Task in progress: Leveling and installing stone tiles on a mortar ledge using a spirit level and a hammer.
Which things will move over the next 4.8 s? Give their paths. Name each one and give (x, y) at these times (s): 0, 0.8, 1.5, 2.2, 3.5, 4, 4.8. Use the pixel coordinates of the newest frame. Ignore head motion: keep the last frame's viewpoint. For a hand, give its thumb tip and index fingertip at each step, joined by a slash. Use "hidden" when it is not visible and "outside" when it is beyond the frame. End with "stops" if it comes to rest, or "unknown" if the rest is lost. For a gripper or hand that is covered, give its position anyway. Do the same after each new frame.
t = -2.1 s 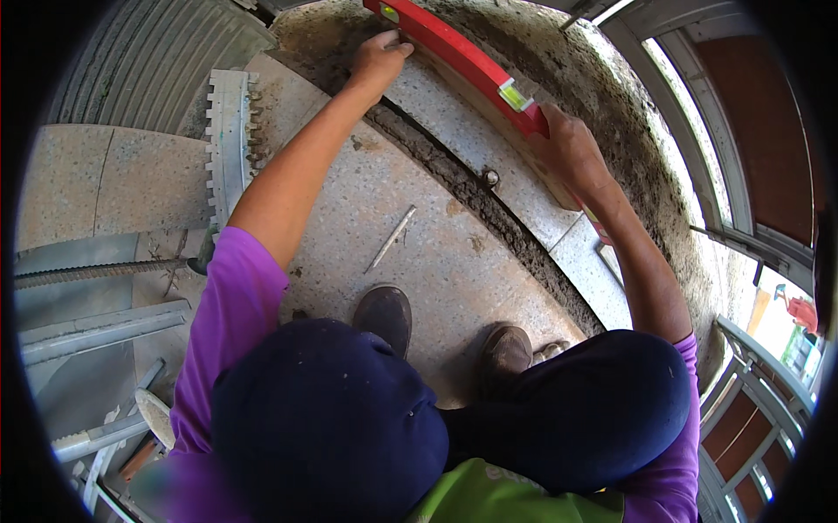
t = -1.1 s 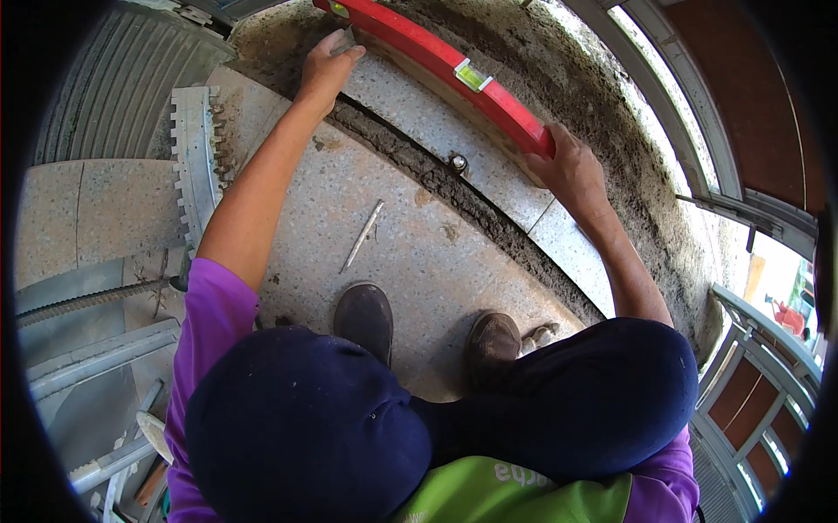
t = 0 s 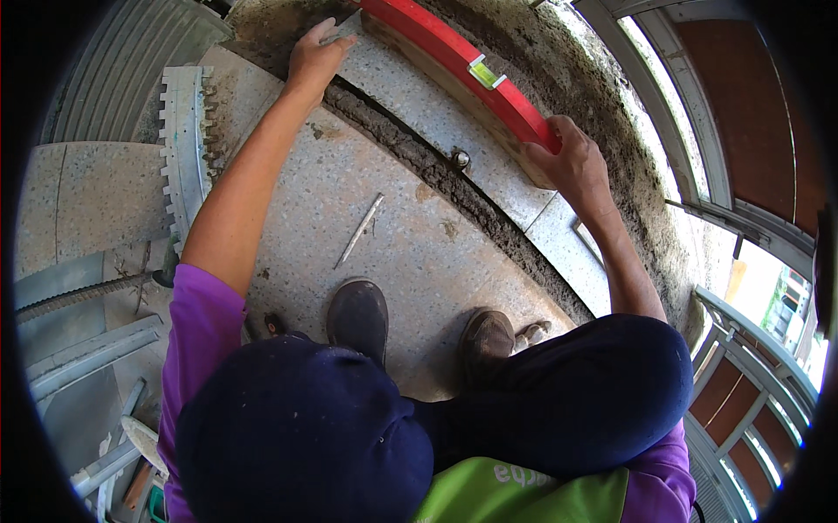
long gray metal bar: (588, 239) (588, 239) (588, 239) (588, 239) (648, 300) stops
left hand: (349, 37)/(332, 21) (370, 48)/(350, 23) (424, 127)/(431, 91) (497, 245)/(524, 226) (488, 256)/(516, 228) (482, 252)/(507, 221) (439, 222)/(457, 188)
right hand: (535, 146)/(550, 131) (516, 131)/(533, 116) (516, 122)/(532, 117) (564, 265)/(565, 259) (589, 210)/(591, 190) (578, 185)/(559, 165) (610, 161)/(604, 147)

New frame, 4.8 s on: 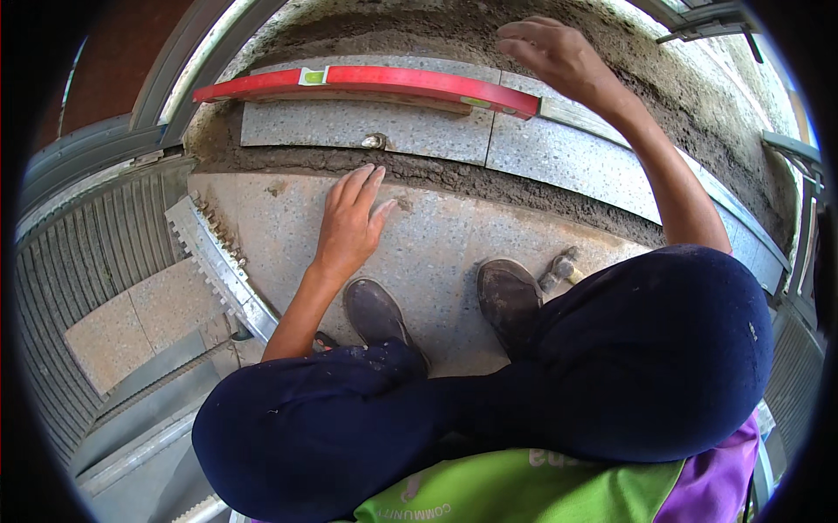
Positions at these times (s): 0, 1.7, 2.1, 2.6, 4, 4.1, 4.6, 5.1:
red spirit level: (340, 78) (692, 203) stops
wooden block: (356, 97) (356, 97) (354, 87) (365, 90) (371, 97) (372, 96) (369, 96) (365, 82)
yellow-handled hammer: (574, 276) (574, 276) (574, 276) (574, 276) (392, 147) (389, 145) (380, 141) (367, 131)
left hand: (387, 205)/(381, 170) (239, 116)/(243, 75) (326, 100)/(338, 54) (331, 104)/(339, 67) (342, 107)/(349, 80) (343, 106)/(347, 81) (337, 109)/(344, 76) (332, 97)/(335, 72)
right hand: (507, 40)/(502, 30) (722, 237)/(727, 225) (720, 240)/(725, 223) (652, 294)/(654, 276) (372, 171)/(388, 174) (367, 167)/(384, 166) (361, 159)/(379, 166) (355, 150)/(368, 159)

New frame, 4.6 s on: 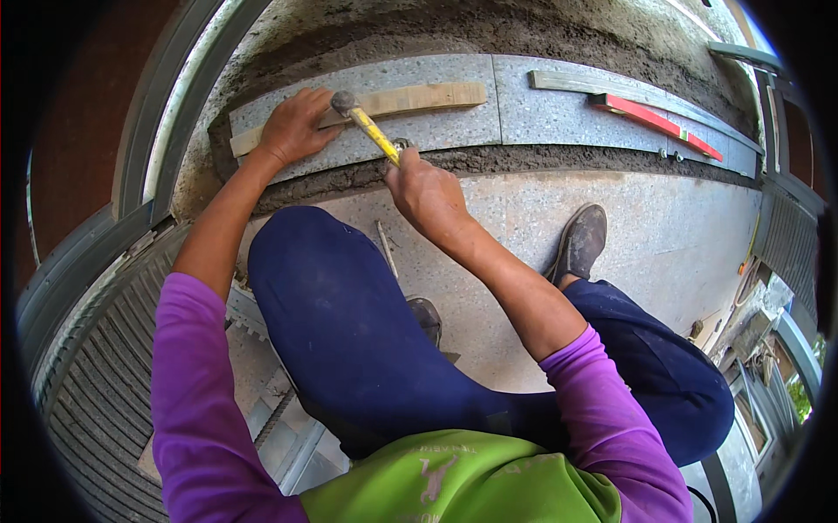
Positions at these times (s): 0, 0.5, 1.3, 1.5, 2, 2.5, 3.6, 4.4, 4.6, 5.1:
wooden block: (359, 106) (353, 94) (344, 87) (343, 88) (346, 89) (351, 87) (344, 88) (341, 91) (343, 91) (349, 90)
yellow-handled hammer: (386, 146) (371, 140) (379, 135) (385, 132) (375, 132) (378, 134) (377, 129) (355, 133) stops
left hand: (336, 127)/(333, 93) (326, 117)/(322, 92) (327, 109)/(323, 87) (327, 108)/(323, 86) (322, 111)/(321, 84) (325, 110)/(323, 84) (330, 112)/(325, 79) (313, 115)/(304, 87) stops
right hand: (391, 169)/(408, 171) (384, 162)/(397, 167) (382, 155)/(401, 158) (385, 152)/(402, 156) (380, 150)/(401, 152) (387, 149)/(401, 152) (379, 150)/(395, 149) (361, 150)/(380, 152) (355, 149)/(371, 149) (356, 153)/(371, 152)

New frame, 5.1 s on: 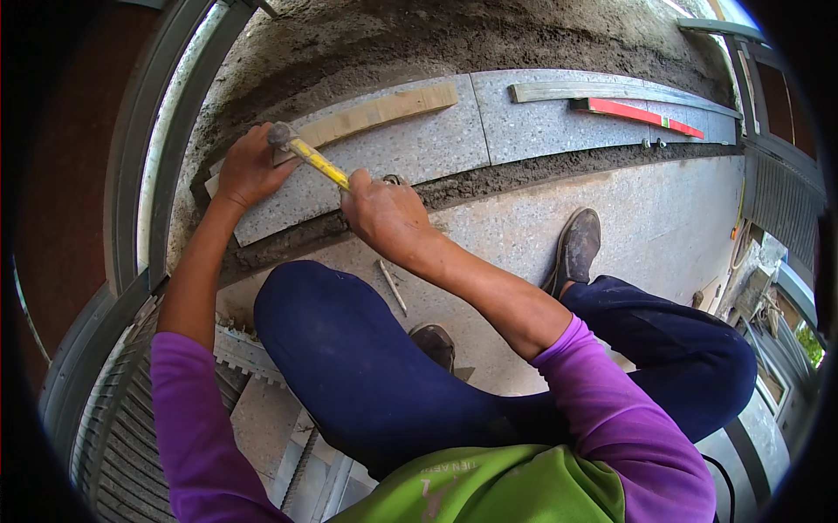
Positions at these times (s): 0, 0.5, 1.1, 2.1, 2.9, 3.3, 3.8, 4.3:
wooden block: (327, 129) (324, 126) (344, 156) (349, 168) (346, 175) (346, 173) (344, 174) (335, 151)
yellow-handled hammer: (337, 175) (338, 175) (376, 208) (548, 202) (545, 189) stops
left hand: (291, 161)/(279, 138) (292, 159)/(281, 135) (306, 187)/(297, 163) (301, 205)/(288, 183) (302, 207)/(287, 192) (303, 206)/(288, 191) (304, 207)/(291, 187) (296, 186)/(287, 161)
right hand: (347, 200)/(362, 196) (351, 196)/(365, 192) (380, 228)/(400, 224) (536, 182)/(535, 200) (475, 106)/(468, 75) (474, 122)/(470, 93) (526, 174)/(547, 175) (546, 176)/(549, 180)

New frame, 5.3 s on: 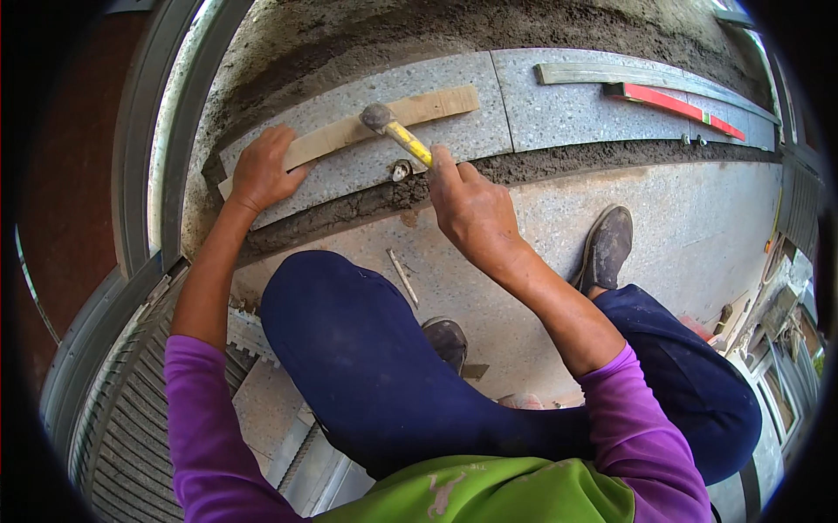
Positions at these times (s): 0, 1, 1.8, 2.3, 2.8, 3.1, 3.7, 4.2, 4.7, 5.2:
wooden block: (346, 132) (349, 129) (353, 149) (346, 159) (351, 157) (348, 154) (352, 133) stops
yellow-handled hammer: (424, 156) (389, 163) (396, 186) (377, 201) (377, 195) (382, 187) (392, 173) (398, 170) (403, 172) (390, 163)
left hand: (303, 164)/(292, 139) (305, 165)/(294, 140) (306, 186)/(295, 166) (306, 190)/(295, 169) (308, 189)/(298, 165) (308, 187)/(299, 163) (313, 167)/(300, 146) (310, 168)/(299, 145) (309, 166)/(298, 144) (309, 166)/(299, 137)
right hand: (435, 185)/(437, 150) (409, 189)/(408, 168) (413, 212)/(410, 177) (400, 222)/(397, 191) (402, 218)/(394, 191) (405, 209)/(405, 193) (410, 195)/(412, 180) (412, 191)/(415, 175) (419, 191)/(424, 180) (406, 181)/(412, 171)

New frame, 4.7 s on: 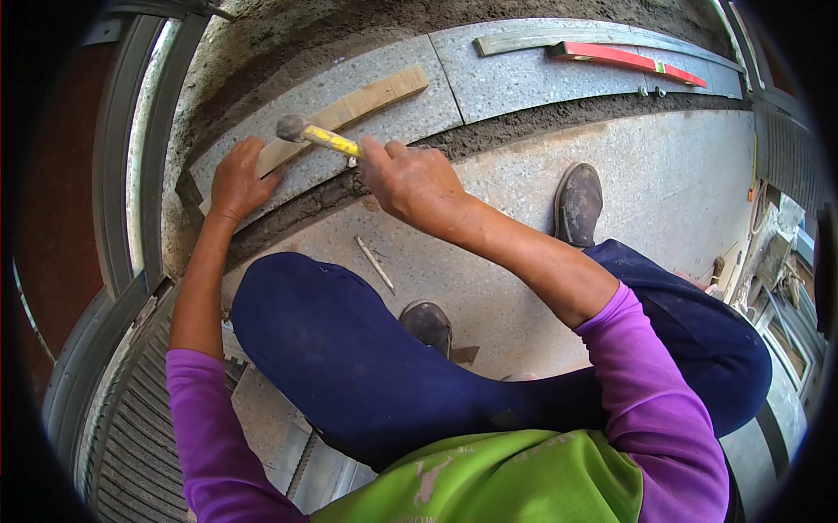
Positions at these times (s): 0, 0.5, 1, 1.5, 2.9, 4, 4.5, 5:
wooden block: (312, 127) (312, 124) (313, 125) (314, 125) (310, 127) (318, 123) (311, 132) (417, 90)
yellow-handled hammer: (356, 150) (344, 144) (349, 138) (347, 138) (501, 221) stops
left hand: (277, 167)/(265, 147) (277, 166)/(265, 140) (278, 168)/(265, 142) (276, 170)/(264, 138) (275, 165)/(260, 136) (277, 167)/(261, 138) (279, 172)/(264, 142) (287, 223)/(250, 198)
right hand: (377, 170)/(381, 158) (364, 162)/(368, 152) (365, 156)/(372, 147) (363, 155)/(368, 146) (469, 148)/(503, 159) (463, 107)/(497, 116) (337, 116)/(325, 101) (466, 78)/(463, 72)

